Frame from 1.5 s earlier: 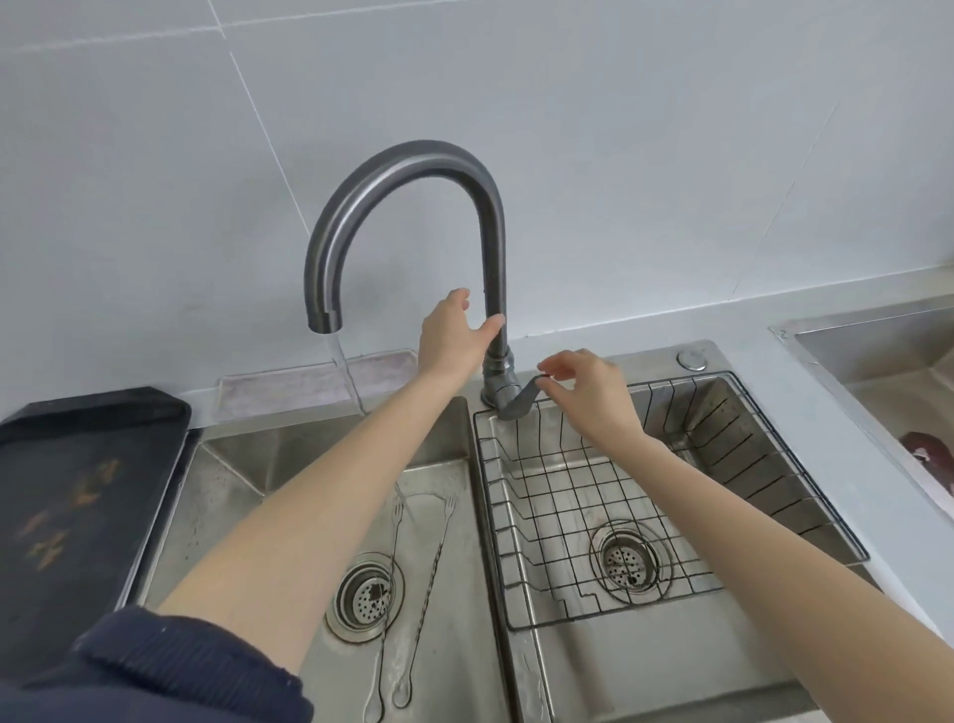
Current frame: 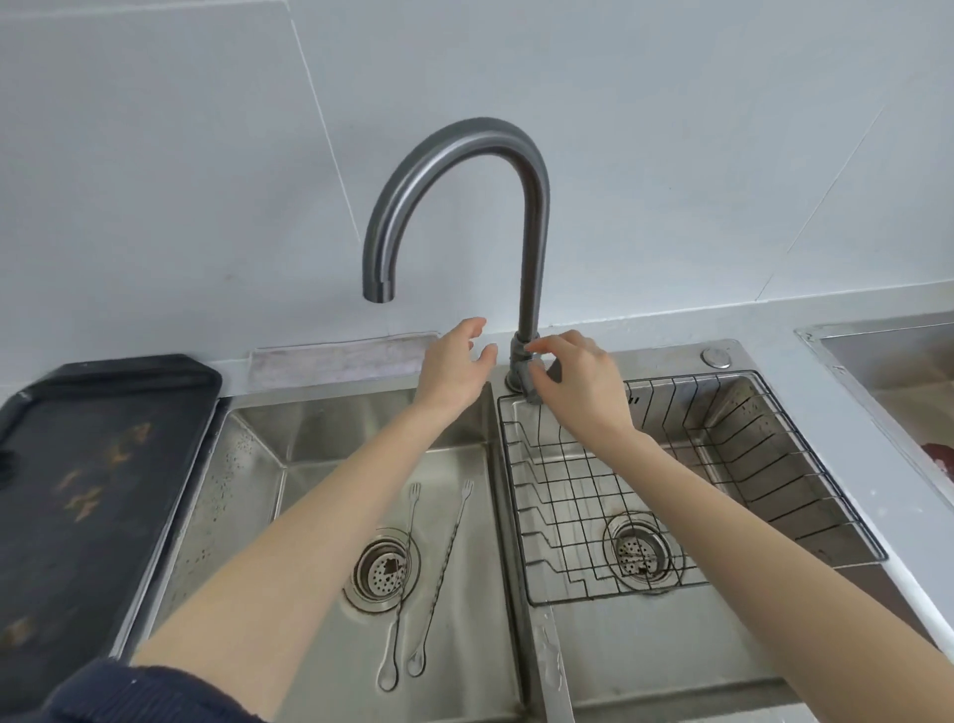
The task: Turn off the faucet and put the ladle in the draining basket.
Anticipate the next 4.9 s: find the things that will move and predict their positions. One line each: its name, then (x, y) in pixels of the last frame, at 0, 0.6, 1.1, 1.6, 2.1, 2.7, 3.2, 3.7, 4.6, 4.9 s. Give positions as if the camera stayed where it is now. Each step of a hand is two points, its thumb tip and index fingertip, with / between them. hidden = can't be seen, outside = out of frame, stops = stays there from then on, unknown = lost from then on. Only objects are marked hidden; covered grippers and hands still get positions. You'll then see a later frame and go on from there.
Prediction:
long twisted metal spoon with fork end: (402, 587) (402, 587) (402, 587) (403, 582) (392, 561) (379, 503) (407, 474) (470, 461) (520, 446) (519, 448)
long twisted metal spoon with fork end: (443, 575) (443, 575) (443, 575) (438, 572) (423, 561) (433, 495) (531, 449) (674, 445) (641, 450) (629, 460)
left hand: (488, 344)/(477, 319) (390, 499)/(387, 484) (405, 559)/(399, 554) (406, 568)/(393, 572) (390, 552)/(390, 556) (378, 503)/(381, 505) (414, 474)/(415, 475) (463, 465)/(464, 464) (503, 447)/(506, 447) (504, 447)/(509, 447)
right hand: (532, 362)/(524, 349) (434, 495)/(430, 488) (439, 562)/(453, 557) (437, 565)/(452, 566) (424, 563)/(431, 566) (436, 506)/(437, 502) (544, 463)/(544, 464) (687, 457)/(683, 453) (666, 445)/(655, 442) (658, 453)/(643, 448)

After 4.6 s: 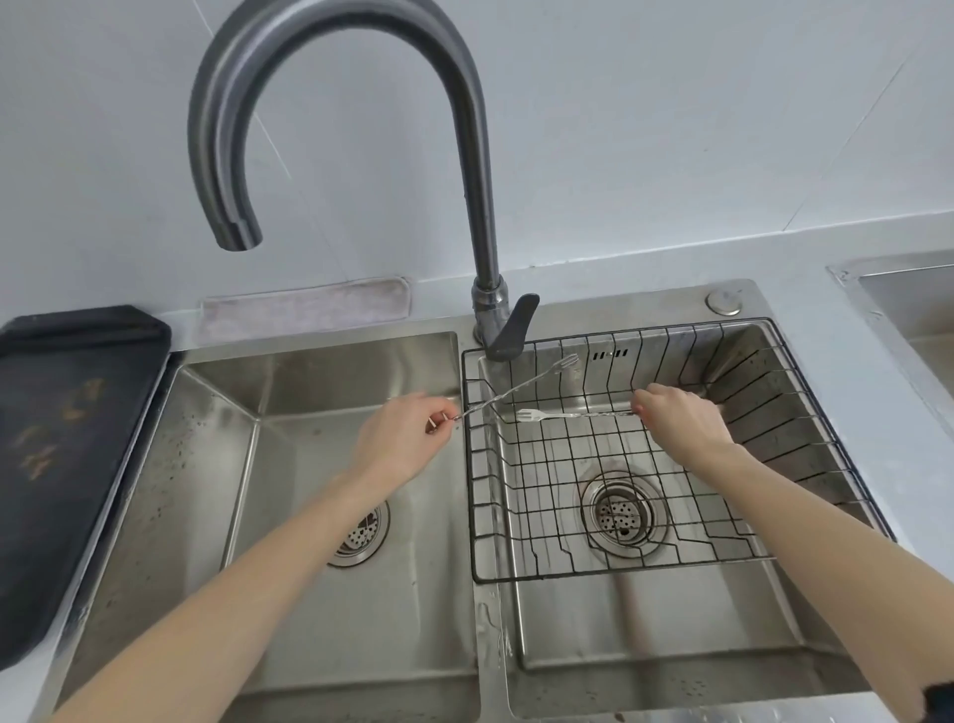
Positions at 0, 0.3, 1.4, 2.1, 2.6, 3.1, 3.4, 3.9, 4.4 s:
long twisted metal spoon with fork end: (471, 411) (472, 413) (482, 412) (511, 342) (494, 344) (567, 399) (609, 426) (622, 445) (613, 462)
left hand: (452, 413)/(459, 412) (456, 411)/(464, 410) (465, 412)/(474, 409) (507, 369)/(510, 362) (504, 378)/(507, 368) (522, 398)/(539, 368) (574, 403)/(576, 394) (584, 440)/(587, 435) (572, 454)/(572, 458)
right hand: (652, 405)/(641, 401) (645, 413)/(629, 406) (640, 415)/(626, 405) (500, 411)/(502, 402) (534, 419)/(529, 414) (634, 439)/(624, 431) (674, 440)/(663, 433) (680, 435)/(671, 433) (661, 450)/(654, 450)

